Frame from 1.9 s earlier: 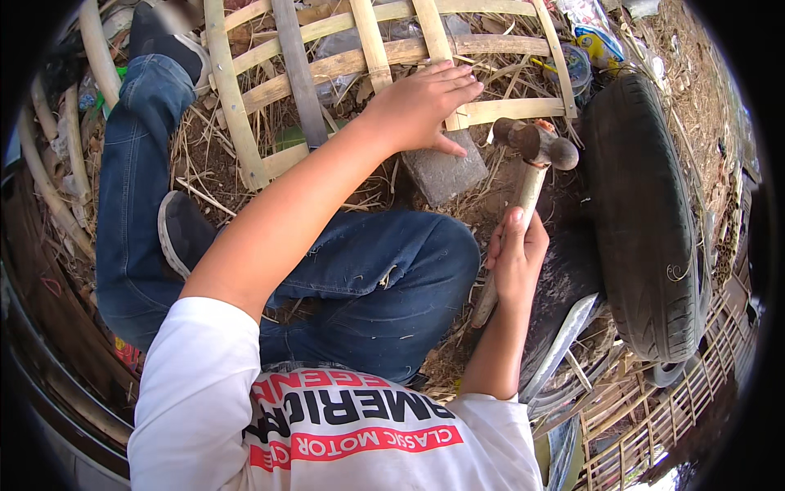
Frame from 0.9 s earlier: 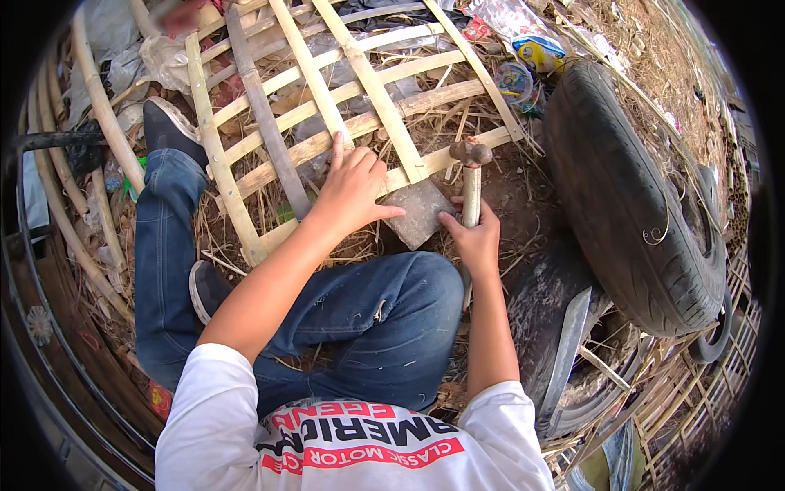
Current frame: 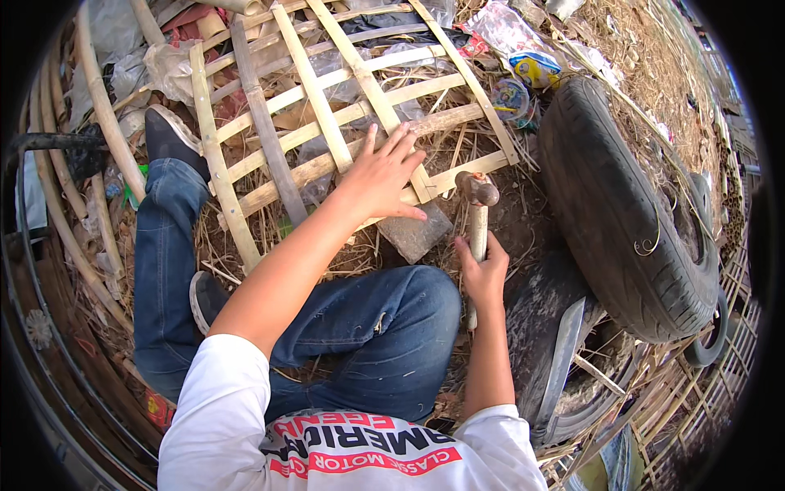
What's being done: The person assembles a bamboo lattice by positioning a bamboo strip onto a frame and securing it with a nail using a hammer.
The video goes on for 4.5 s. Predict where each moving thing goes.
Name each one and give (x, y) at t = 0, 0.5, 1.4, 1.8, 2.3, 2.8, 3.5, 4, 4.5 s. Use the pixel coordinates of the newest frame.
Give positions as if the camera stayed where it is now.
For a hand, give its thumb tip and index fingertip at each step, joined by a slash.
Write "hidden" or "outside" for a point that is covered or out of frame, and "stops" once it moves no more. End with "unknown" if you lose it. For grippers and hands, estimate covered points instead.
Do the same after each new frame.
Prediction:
bamboo lattice frame: (337, 108) (333, 115) (336, 119) (339, 117) (342, 119) (343, 124) (346, 136) (342, 143) (343, 151)
left hand: (425, 218)/(419, 145) (431, 205)/(409, 152) (432, 198)/(417, 157) (426, 192)/(417, 155) (430, 197)/(417, 157) (420, 179)/(419, 151) (434, 185)/(419, 146) (428, 188)/(414, 152) (426, 195)/(416, 153)
right hand: (458, 238)/(469, 248) (452, 235)/(460, 242) (467, 240)/(463, 259) (470, 236)/(467, 258) (480, 240)/(468, 259) (474, 235)/(465, 256) (468, 226)/(463, 251) (464, 231)/(459, 256) (465, 235)/(464, 260)

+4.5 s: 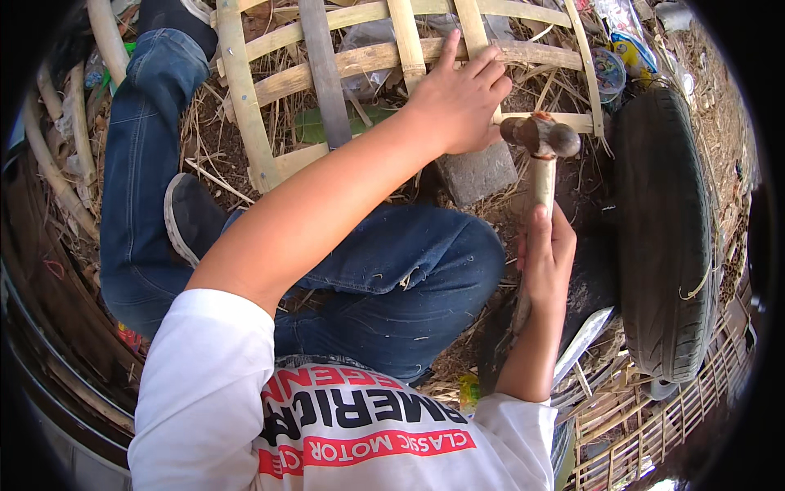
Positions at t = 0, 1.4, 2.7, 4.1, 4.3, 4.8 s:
ball-peen hammer with wooden handle: (542, 189) (575, 199) (554, 217) (537, 180) (538, 181) (527, 175)
bamboo lattice frame: (407, 43) (414, 58) (419, 14) outside stops
left hand: (495, 128)/(500, 78) (516, 121)/(518, 69) (478, 162)/(503, 73) (462, 161)/(440, 100) (465, 162)/(444, 97) (488, 159)/(462, 58)
right hand: (542, 199)/(525, 222) (571, 211)/(540, 227) (545, 222)/(528, 244) (536, 186)/(521, 209) (531, 185)/(516, 207) (521, 182)/(512, 200)

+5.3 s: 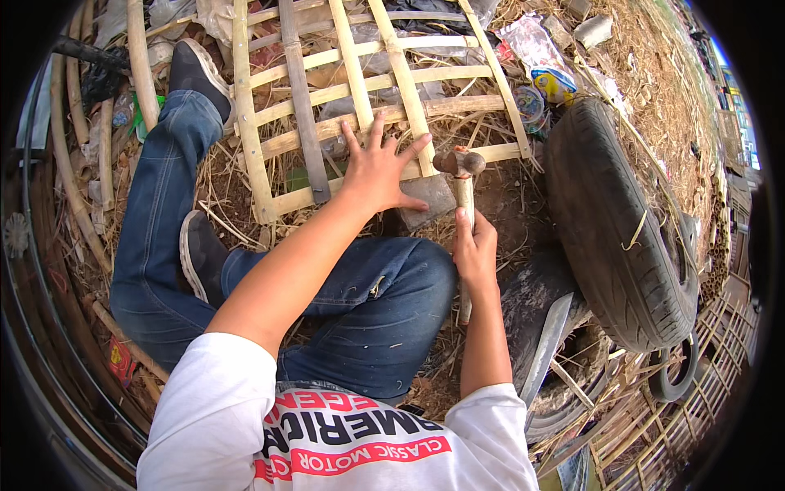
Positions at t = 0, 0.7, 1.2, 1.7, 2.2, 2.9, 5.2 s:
ball-peen hammer with wooden handle: (465, 203) (468, 196) (473, 205) (492, 209) (474, 210) (497, 208) (472, 210)
left hand: (423, 207)/(429, 136) (420, 207)/(426, 134) (426, 207)/(433, 135) (424, 206)/(432, 137) (423, 207)/(430, 135) (425, 206)/(431, 135) (369, 211)/(349, 161)
right hand: (457, 207)/(453, 228) (469, 200)/(461, 226) (471, 209)/(465, 232) (489, 214)/(473, 238) (477, 212)/(464, 228) (495, 214)/(477, 238) (468, 214)/(458, 236)

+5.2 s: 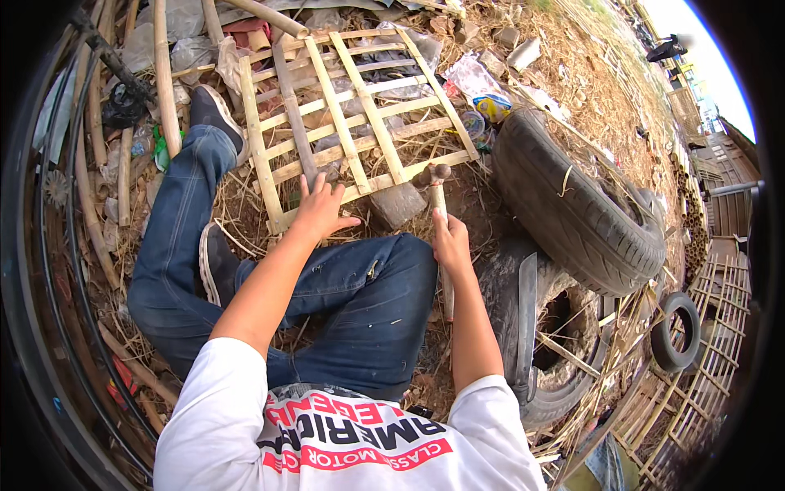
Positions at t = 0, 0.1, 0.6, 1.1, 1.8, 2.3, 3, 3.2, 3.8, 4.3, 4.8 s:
ball-peen hammer with wooden handle: (439, 206) (435, 201) (430, 188) (426, 193) (441, 233) (438, 231) (436, 213) (433, 199) (423, 197) (424, 194) (441, 241)
left hand: (358, 224)/(339, 187) (355, 229)/(339, 188) (343, 240)/(342, 190) (340, 237)/(343, 188) (368, 226)/(364, 169) (377, 225)/(376, 172) (377, 224)/(369, 175) (401, 213)/(400, 153) (404, 207)/(399, 149) (407, 205)/(398, 146) (401, 194)/(365, 183)
right hand: (436, 208)/(432, 230) (431, 204)/(430, 224) (426, 192)/(428, 213) (425, 196)/(430, 216) (431, 238)/(431, 258) (427, 240)/(431, 255) (429, 219)/(429, 240) (427, 204)/(428, 226) (422, 199)/(426, 215) (420, 202)/(426, 219) (438, 242)/(427, 263)

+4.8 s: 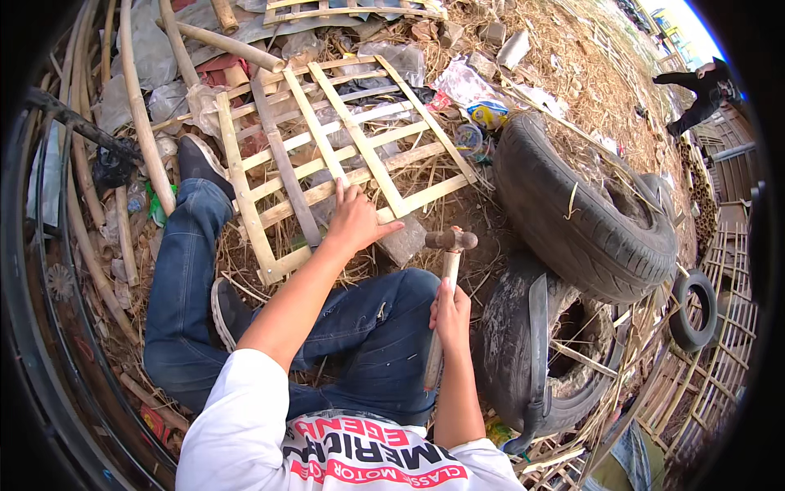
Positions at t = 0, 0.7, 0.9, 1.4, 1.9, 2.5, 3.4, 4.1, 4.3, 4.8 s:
ball-peen hammer with wooden handle: (449, 274) (459, 273) (475, 245) (469, 270) stops
bamboo lattice frame: (334, 150) (319, 162) (310, 160) (324, 177) (318, 181) (320, 166) stops
left hand: (404, 228)/(367, 218) (364, 262)/(336, 231) (367, 260)/(335, 225) (308, 269)/(279, 242) (282, 288)/(255, 257) (300, 295)/(268, 264) (360, 310)/(330, 269) (456, 369)/(455, 361) (466, 354)/(457, 349) (466, 335)/(464, 334)
right hand: (445, 276)/(436, 297) (454, 278)/(447, 298) (469, 254)/(476, 264) (443, 370)/(457, 353) (450, 406)/(462, 394) (450, 376)/(454, 370) (447, 321)/(456, 307) (458, 357)/(455, 345) (594, 350)/(602, 348) (609, 328)/(618, 328)

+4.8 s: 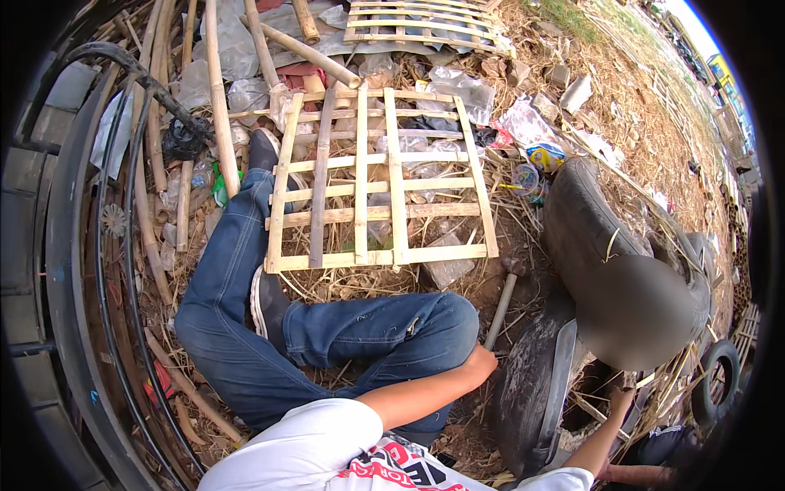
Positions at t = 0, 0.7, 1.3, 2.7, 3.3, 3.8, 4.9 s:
small metal nails: hidden hidden hidden (514, 355) (446, 339) hidden hidden
left hand: (481, 368)/(479, 367) (469, 370)/(469, 365) (466, 367)/(466, 362) (516, 351)/(510, 352) (460, 347)/(465, 335) (324, 276)/(320, 264) (373, 270)/(374, 229)
right hand: (620, 385)/(629, 386) (643, 361)/(660, 369) (639, 351)/(656, 354) (513, 368)/(527, 352) (477, 374)/(482, 370) (471, 377)/(473, 380) (469, 398)/(483, 383)

